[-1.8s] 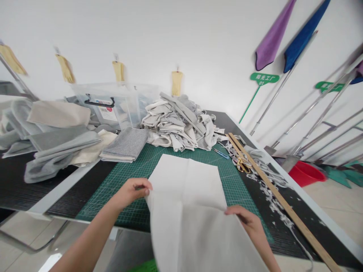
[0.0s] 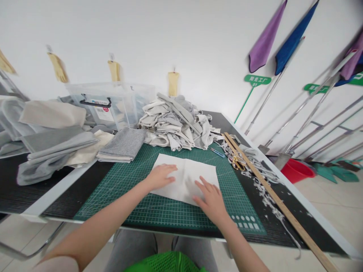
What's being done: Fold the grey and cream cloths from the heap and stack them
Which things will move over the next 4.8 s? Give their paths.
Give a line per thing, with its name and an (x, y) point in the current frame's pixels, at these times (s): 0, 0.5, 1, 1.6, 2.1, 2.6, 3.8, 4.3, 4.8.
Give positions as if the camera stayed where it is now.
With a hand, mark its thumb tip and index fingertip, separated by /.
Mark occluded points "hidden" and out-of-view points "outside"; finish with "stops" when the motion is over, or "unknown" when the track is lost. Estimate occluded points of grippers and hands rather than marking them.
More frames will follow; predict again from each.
light grey cloth: (185, 178) (183, 178) (183, 176) (193, 192) (184, 206) (185, 205) (186, 180) (186, 181) (186, 185)
left hand: (175, 178)/(179, 169) (173, 199)/(176, 182) (159, 193)/(159, 195) (157, 187)/(160, 188) (165, 213)/(172, 206) (164, 204)/(170, 202) (161, 186)/(159, 189) (164, 181)/(161, 184) (161, 186)/(160, 191)
right hand: (196, 196)/(196, 181) (193, 203)/(193, 187) (210, 201)/(206, 190) (209, 219)/(203, 217) (205, 237)/(201, 228) (209, 212)/(204, 207) (209, 197)/(208, 202) (207, 189)/(208, 197) (209, 198)/(209, 201)

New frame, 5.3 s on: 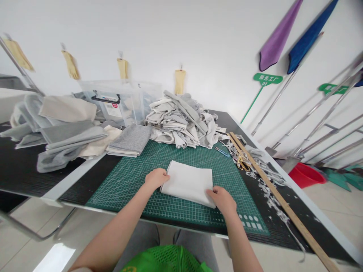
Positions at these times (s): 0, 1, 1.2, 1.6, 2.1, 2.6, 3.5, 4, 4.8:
light grey cloth: (189, 182) (189, 182) (190, 181) (190, 181) (182, 189) (182, 187) (181, 180) (159, 174) (125, 155)
left hand: (168, 176)/(166, 179) (190, 207)/(196, 191) (190, 212)/(194, 191) (179, 198)/(182, 184) (160, 178)/(162, 169) (180, 220)/(190, 201) (181, 185)/(182, 179) (150, 181)/(147, 172) (118, 156)/(111, 149)
right hand: (209, 189)/(213, 198) (214, 192)/(215, 179) (202, 207)/(201, 188) (206, 199)/(206, 198) (166, 246)/(161, 229) (187, 237)/(180, 237) (190, 234)/(185, 236) (186, 234)/(181, 236) (187, 221)/(182, 223)

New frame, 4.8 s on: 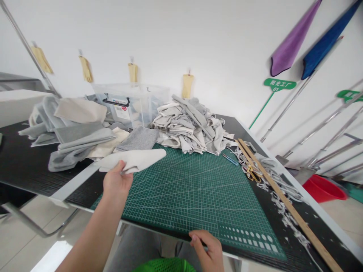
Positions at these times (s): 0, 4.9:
light grey cloth: (132, 159) (138, 136)
left hand: (125, 161)/(119, 153) (185, 111)/(184, 111)

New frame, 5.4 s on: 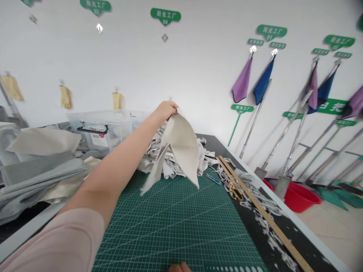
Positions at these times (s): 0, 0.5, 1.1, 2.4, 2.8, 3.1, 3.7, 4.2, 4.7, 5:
cream cloth: hidden hidden (163, 173) (165, 222) (174, 222) (176, 221) (174, 227) (175, 231) (176, 225) (175, 221)

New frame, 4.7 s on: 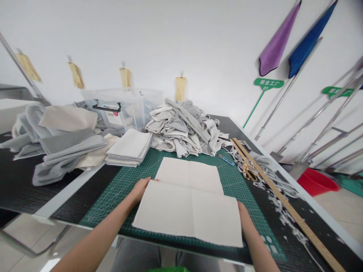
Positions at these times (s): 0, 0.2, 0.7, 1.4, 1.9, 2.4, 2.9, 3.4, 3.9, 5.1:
cream cloth: (190, 196) (189, 193) (186, 205) (191, 178) (189, 181) (188, 183) (189, 182) (191, 183) (197, 195) (196, 191)
left hand: (155, 185)/(158, 184) (155, 184)/(156, 187) (148, 215)/(158, 207) (161, 173)/(159, 178) (158, 177)/(157, 177) (156, 177)/(155, 178) (170, 204)/(176, 188) (165, 199)/(166, 198) (177, 212)/(181, 212) (177, 187)/(173, 188)
right hand: (227, 203)/(221, 204) (223, 198)/(220, 199) (226, 239)/(217, 220) (224, 188)/(218, 194) (221, 191)/(218, 191) (220, 192)/(221, 189) (196, 211)/(196, 193) (203, 215)/(204, 197) (210, 223)/(201, 217) (216, 191)/(220, 182)

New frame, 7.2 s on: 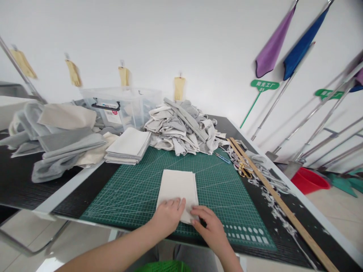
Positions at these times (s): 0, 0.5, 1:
cream cloth: (178, 193) (166, 172) hidden
left hand: (176, 215)/(186, 200) (159, 171)/(160, 169) unknown
right hand: (195, 220)/(191, 212) (205, 207)/(201, 205) (200, 209)/(196, 207)

